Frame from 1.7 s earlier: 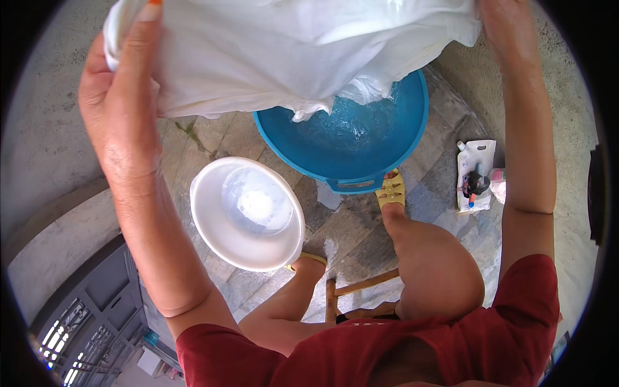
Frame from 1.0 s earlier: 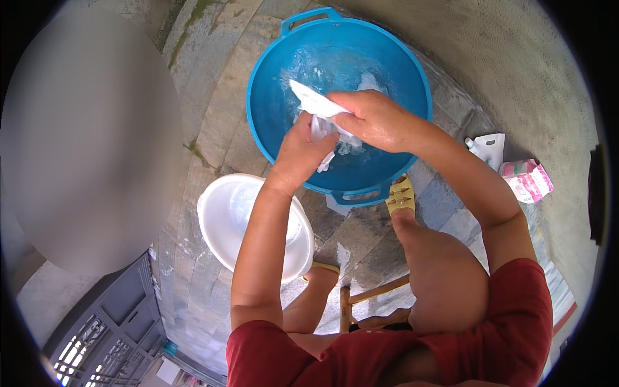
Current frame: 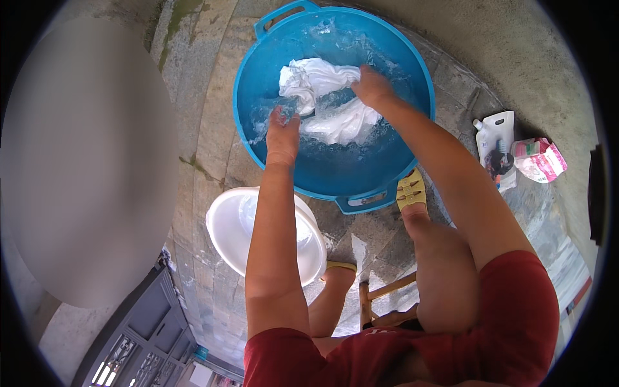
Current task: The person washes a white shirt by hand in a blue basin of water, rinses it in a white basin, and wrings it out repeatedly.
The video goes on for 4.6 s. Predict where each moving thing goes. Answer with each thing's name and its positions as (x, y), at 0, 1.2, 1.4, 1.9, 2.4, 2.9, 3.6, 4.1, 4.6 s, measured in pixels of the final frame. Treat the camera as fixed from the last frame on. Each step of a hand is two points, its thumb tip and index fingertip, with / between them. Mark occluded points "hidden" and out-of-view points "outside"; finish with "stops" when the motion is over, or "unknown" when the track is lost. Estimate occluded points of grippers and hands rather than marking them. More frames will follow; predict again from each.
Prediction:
white shirt: (327, 100) (341, 113) (322, 106) (322, 133) (339, 132) (313, 119) (334, 154) (330, 108) (330, 112)
left hand: (300, 112)/(282, 105) (302, 114)/(306, 109) (293, 134)/(283, 136) (287, 136)/(316, 117) (315, 124)/(328, 108) (303, 139)/(293, 139) (312, 123)/(336, 119) (279, 118)/(282, 116) (340, 138)/(329, 127)
right hand: (352, 88)/(357, 73) (353, 72)/(363, 66) (356, 99)/(365, 87) (327, 185)/(316, 171) (326, 93)/(329, 80) (347, 132)/(348, 121) (297, 217)/(290, 195) (351, 69)/(361, 68) (362, 94)/(361, 85)

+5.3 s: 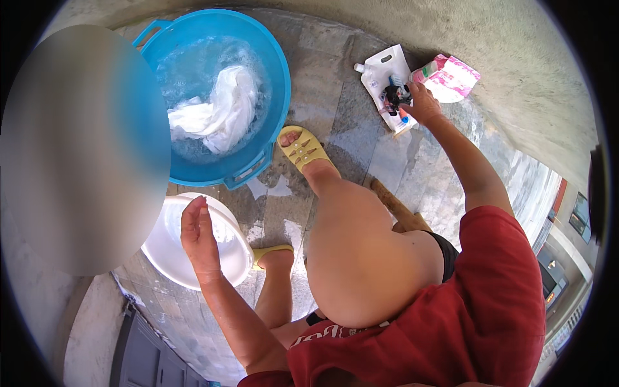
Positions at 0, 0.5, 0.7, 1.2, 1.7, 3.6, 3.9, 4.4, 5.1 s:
white shirt: (219, 111) (219, 111) (219, 111) (216, 112) (215, 106) (143, 124) (162, 117) (135, 131) (188, 133)
left hand: (202, 208)/(201, 198) (176, 259)/(172, 249) (185, 253)/(184, 242) (220, 200)/(220, 191) (221, 187)/(222, 178) (165, 139)/(178, 104) (166, 119)/(154, 109) (156, 100)/(155, 95) (205, 172)/(212, 126)
right hand: (405, 106)/(409, 85) (394, 104)/(396, 83) (382, 68)/(385, 54) (243, 81)/(238, 63) (218, 83)/(235, 60) (155, 50)/(138, 50) (192, 137)/(194, 131) (107, 114)/(102, 151) (182, 50)/(177, 42)

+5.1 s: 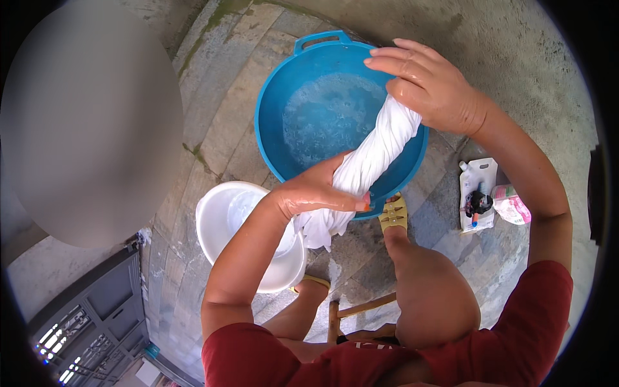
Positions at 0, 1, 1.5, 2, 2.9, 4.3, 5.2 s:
white shirt: (366, 164) (299, 124) (355, 161) (347, 159) (339, 202) (324, 177) (280, 277)
left hand: (369, 206)/(374, 166) (348, 125)/(336, 122) (365, 163)/(381, 180) (317, 160)/(319, 141) (349, 150)/(333, 146) (274, 144)/(295, 165) (281, 302)/(277, 273)
right hand: (397, 96)/(401, 89) (296, 102)/(256, 139) (346, 117)/(343, 85) (372, 185)/(366, 175) (314, 185)/(320, 198) (322, 210)/(323, 216) (483, 201)/(488, 188)

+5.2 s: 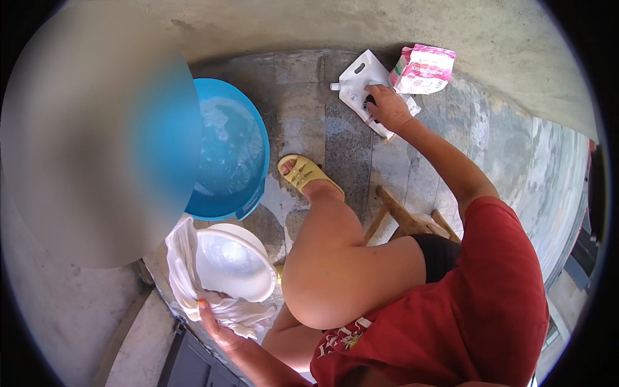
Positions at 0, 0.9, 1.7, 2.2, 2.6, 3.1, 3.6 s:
white shirt: (198, 288) (196, 345) (191, 340) (192, 340) (192, 341) (192, 340) (195, 350)
bunch of black socks: (373, 104) (267, 125) (215, 145) (220, 134) (221, 153) (229, 142) (213, 153)
left hand: (201, 303)/(201, 286) (184, 358)/(190, 341) (185, 353)/(196, 341) (187, 352)/(197, 340) (188, 353)/(197, 341) (189, 354)/(198, 341) (194, 361)/(198, 344)
right hand: (368, 104)/(363, 89) (272, 121)/(264, 111) (223, 137)/(217, 136) (225, 150)/(217, 135) (228, 147)/(224, 146) (229, 134)/(222, 117) (211, 144)/(207, 140)

